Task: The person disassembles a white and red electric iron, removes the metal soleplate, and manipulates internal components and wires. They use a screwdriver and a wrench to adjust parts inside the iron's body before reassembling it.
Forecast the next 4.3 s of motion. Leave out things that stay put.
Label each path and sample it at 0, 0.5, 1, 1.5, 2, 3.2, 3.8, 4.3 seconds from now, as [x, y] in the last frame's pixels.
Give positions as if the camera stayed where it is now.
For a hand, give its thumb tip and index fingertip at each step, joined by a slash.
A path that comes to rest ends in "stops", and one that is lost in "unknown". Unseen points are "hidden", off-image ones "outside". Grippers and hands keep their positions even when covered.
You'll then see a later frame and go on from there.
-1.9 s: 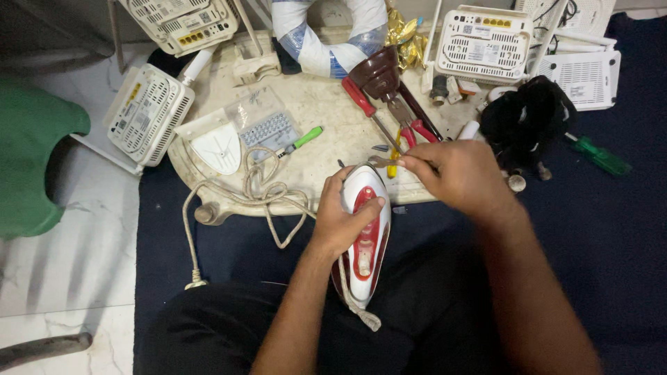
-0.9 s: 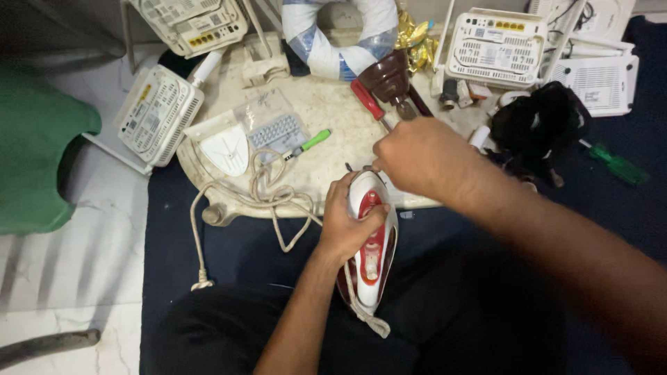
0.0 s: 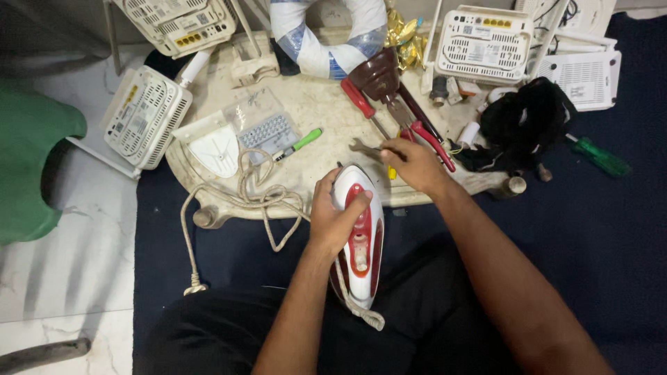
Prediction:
metal open-end wrench: [373, 152] [360, 157] [387, 161] stops
yellow-handled screwdriver: [392, 169] [392, 169] [378, 165] [373, 156] [425, 151] [380, 141] [436, 133] [387, 180]
left hand: [368, 196]/[343, 172] [369, 195]/[343, 170] [338, 184]/[340, 170] [340, 183]/[341, 169] [353, 192]/[342, 170] [363, 201]/[355, 171] [374, 202]/[350, 173] [358, 199]/[350, 171]
right hand: [388, 156]/[385, 148] [390, 179]/[375, 160] [397, 172]/[381, 158] [378, 160]/[376, 134] [435, 119]/[426, 124] [377, 144]/[378, 126] [429, 129]/[424, 122] [366, 190]/[364, 173]

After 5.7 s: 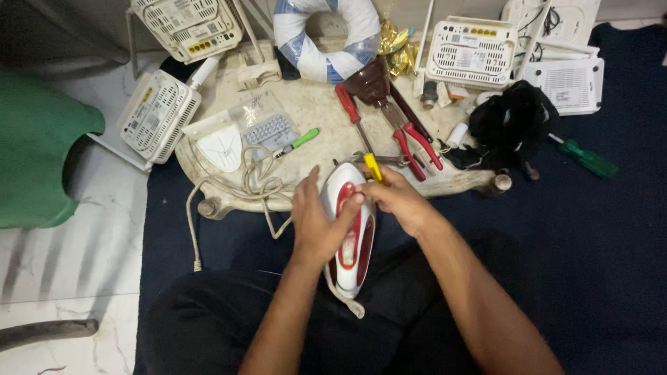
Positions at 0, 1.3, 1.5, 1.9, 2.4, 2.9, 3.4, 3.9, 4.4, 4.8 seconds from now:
white and red electric iron: [348, 229] [343, 207] [336, 211] [337, 203] [346, 192] [344, 189] [340, 192] [337, 194] [332, 193] [330, 193]
yellow-handled screwdriver: [375, 170] [374, 164] [360, 183] [369, 179] [383, 166] [385, 158] [378, 161] [376, 165] [372, 170] [367, 168]
left hand: [363, 203]/[322, 165] [317, 196]/[304, 194] [323, 214]/[286, 195] [380, 241]/[319, 195] [331, 189]/[304, 166] [321, 202]/[302, 170] [333, 202]/[328, 158] [346, 199]/[336, 168] [332, 203]/[312, 174] [328, 203]/[307, 174]
right hand: [363, 188]/[357, 171] [364, 175]/[358, 166] [349, 200]/[348, 177] [353, 189]/[362, 182] [362, 193]/[360, 160] [363, 162]/[368, 146] [354, 174]/[363, 153] [353, 192]/[358, 147] [361, 201]/[353, 160] [359, 190]/[350, 159]

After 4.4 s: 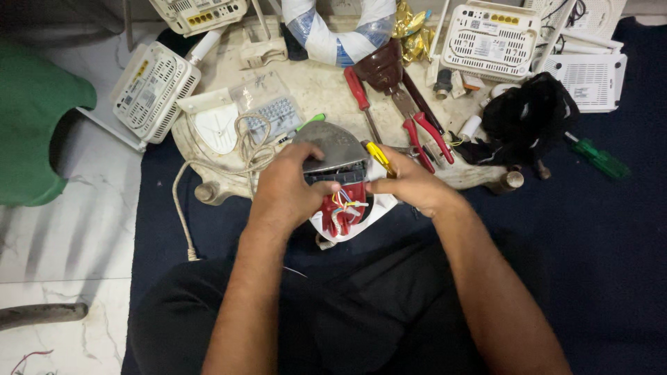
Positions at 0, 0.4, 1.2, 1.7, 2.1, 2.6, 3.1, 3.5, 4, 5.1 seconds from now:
white and red electric iron: [339, 180] [336, 180] [339, 181] [342, 181] [348, 175] [360, 186] [357, 194] [355, 199] [349, 197] [367, 219]
yellow-handled screwdriver: [380, 158] [375, 156] [377, 152] [382, 158] [396, 148] [404, 159] [383, 162] [386, 167] [385, 169] [381, 147]
left hand: [338, 190]/[319, 158] [334, 190]/[313, 158] [338, 186]/[315, 159] [340, 192]/[297, 138] [331, 201]/[330, 156] [346, 211]/[325, 166] [369, 228]/[329, 172] [353, 229]/[329, 165] [372, 243]/[335, 170] [379, 191]/[357, 141]
right hand: [368, 190]/[361, 146] [366, 178]/[358, 145] [369, 168]/[364, 147] [369, 182]/[368, 147] [381, 167]/[379, 139] [404, 189]/[384, 151] [361, 173]/[376, 157] [368, 183]/[379, 161] [365, 184]/[377, 155] [367, 162]/[360, 149]

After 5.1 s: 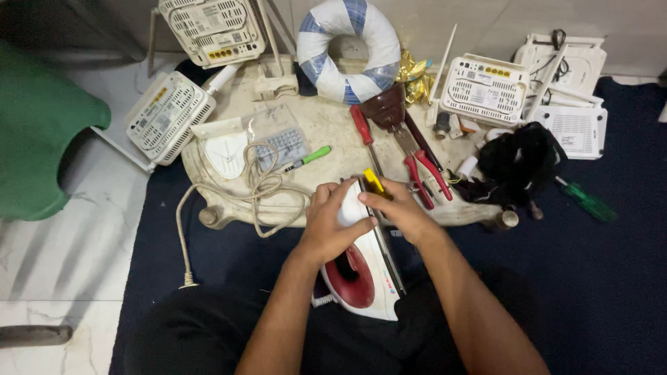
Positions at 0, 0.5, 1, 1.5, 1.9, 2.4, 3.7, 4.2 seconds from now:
white and red electric iron: [361, 252] [358, 256] [350, 250] [350, 247] [349, 248] [348, 248] [354, 241] [349, 243]
yellow-handled screwdriver: [375, 183] [366, 187] [365, 205] [373, 216] [372, 212] [373, 211] [373, 182] [373, 179]
left hand: [373, 225]/[354, 177] [358, 219]/[342, 183] [349, 214]/[323, 179] [364, 231]/[316, 182] [359, 233]/[318, 182] [352, 236]/[322, 182] [355, 207]/[340, 185] [335, 192]/[337, 182]
right hand: [362, 197]/[355, 185] [354, 198]/[356, 194] [351, 215]/[349, 198] [364, 243]/[357, 207] [367, 242]/[355, 207] [369, 243]/[354, 217] [371, 199]/[358, 182] [360, 197]/[359, 180]

